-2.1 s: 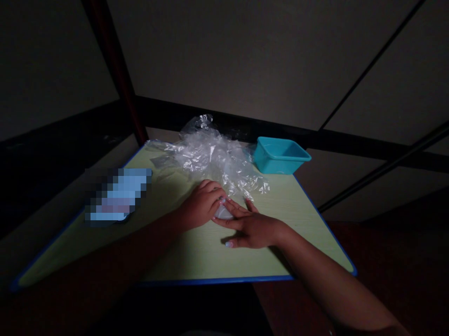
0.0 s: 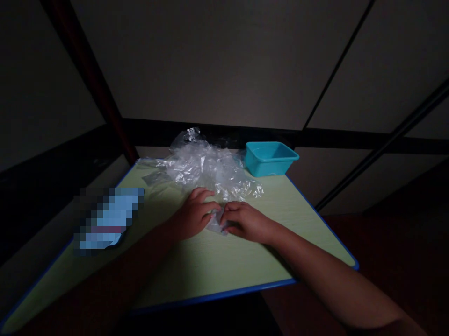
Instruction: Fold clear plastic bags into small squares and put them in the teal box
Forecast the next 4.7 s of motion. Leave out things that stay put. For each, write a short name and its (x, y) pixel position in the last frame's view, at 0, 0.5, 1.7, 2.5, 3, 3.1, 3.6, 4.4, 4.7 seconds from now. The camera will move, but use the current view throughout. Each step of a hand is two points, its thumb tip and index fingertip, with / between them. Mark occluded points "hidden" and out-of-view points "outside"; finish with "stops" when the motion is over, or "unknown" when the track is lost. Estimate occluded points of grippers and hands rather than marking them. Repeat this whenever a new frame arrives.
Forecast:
left hand: (210, 214)/(220, 210) (214, 222)/(219, 210) (212, 220)/(218, 216) (217, 208)/(213, 203) (217, 211)/(219, 208) (218, 211)/(219, 208) (219, 214)/(220, 207) (222, 218)/(221, 204) (222, 221)/(221, 202)
right hand: (226, 232)/(222, 228) (231, 225)/(227, 217) (230, 225)/(226, 217) (230, 205)/(231, 205) (227, 212)/(227, 210) (226, 213)/(226, 212) (227, 213)/(227, 211) (227, 217)/(225, 207) (227, 220)/(225, 205)

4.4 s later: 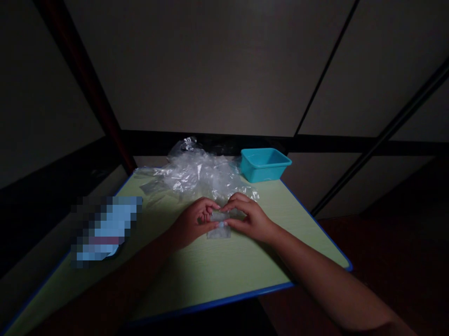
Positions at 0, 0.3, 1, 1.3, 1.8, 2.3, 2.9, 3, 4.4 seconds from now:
left hand: (219, 225)/(218, 211) (219, 228)/(218, 209) (219, 226)/(218, 211) (218, 229)/(222, 214) (216, 219)/(224, 219) (216, 221)/(226, 219) (216, 221)/(226, 217) (215, 221)/(226, 217) (213, 224)/(217, 221)
right hand: (223, 224)/(221, 213) (223, 227)/(221, 212) (222, 227)/(223, 211) (227, 210)/(227, 216) (225, 217)/(227, 220) (227, 214)/(230, 218) (227, 213)/(228, 217) (227, 213)/(228, 217) (227, 228)/(223, 229)

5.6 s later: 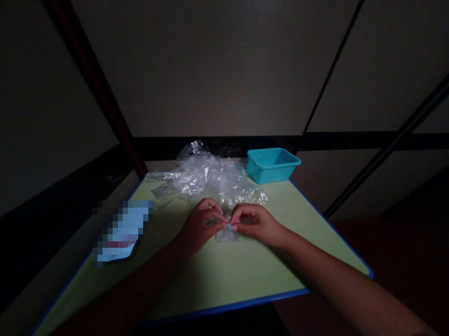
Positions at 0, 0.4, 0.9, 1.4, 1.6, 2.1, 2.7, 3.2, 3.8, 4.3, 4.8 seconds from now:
left hand: (226, 223)/(226, 223) (226, 225)/(226, 225) (212, 204)/(211, 194) (213, 203)/(216, 203) (213, 203)/(217, 202) (217, 212)/(219, 211) (221, 232)/(222, 219) (222, 232)/(225, 218) (222, 239)/(225, 219) (225, 240)/(222, 216) (223, 222)/(230, 213)
right hand: (230, 228)/(231, 227) (229, 231)/(232, 228) (235, 222)/(230, 225) (236, 217)/(229, 223) (237, 216)/(230, 221) (239, 216)/(231, 219) (239, 210)/(243, 213) (243, 201)/(243, 203) (236, 203)/(236, 209) (228, 223)/(230, 228) (233, 217)/(234, 227)

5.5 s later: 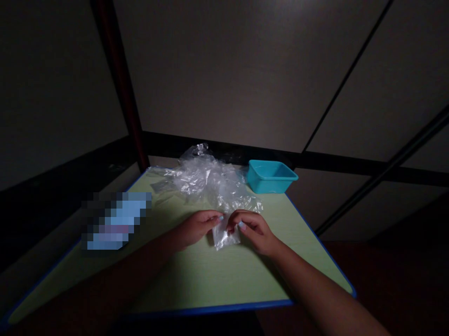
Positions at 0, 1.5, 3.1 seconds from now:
small folded clear plastic bag: (226, 233) (224, 215) (223, 225)
right hand: (240, 225)/(232, 233) (228, 217)/(235, 220) (228, 211)/(228, 218)

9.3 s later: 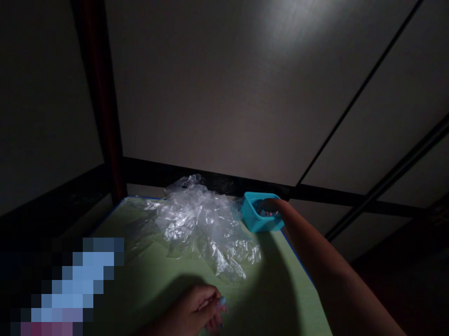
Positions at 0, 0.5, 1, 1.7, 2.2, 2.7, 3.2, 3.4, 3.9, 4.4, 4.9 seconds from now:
loose clear plastic bag: hidden hidden (221, 241) (242, 254) (228, 291) (220, 295) (210, 296) (207, 302) (207, 305) (215, 299) (218, 275)
left hand: (229, 297)/(224, 315) (204, 262)/(200, 283) (200, 256)/(185, 277) (197, 253)/(199, 252) (205, 321)/(220, 268) (213, 277)/(213, 270) (208, 267)/(207, 265) (216, 282)/(210, 268) (194, 250)/(197, 259) (207, 263)/(200, 264) (196, 253)/(190, 263)
right hand: (258, 207)/(260, 205) (252, 201)/(249, 203) (229, 234)/(226, 230) (278, 237)/(266, 232) (236, 277)/(231, 244) (236, 266)/(238, 238) (235, 268)/(230, 247) (232, 279)/(228, 267) (230, 282)/(228, 281) (234, 273)/(238, 262) (241, 258)/(244, 254)

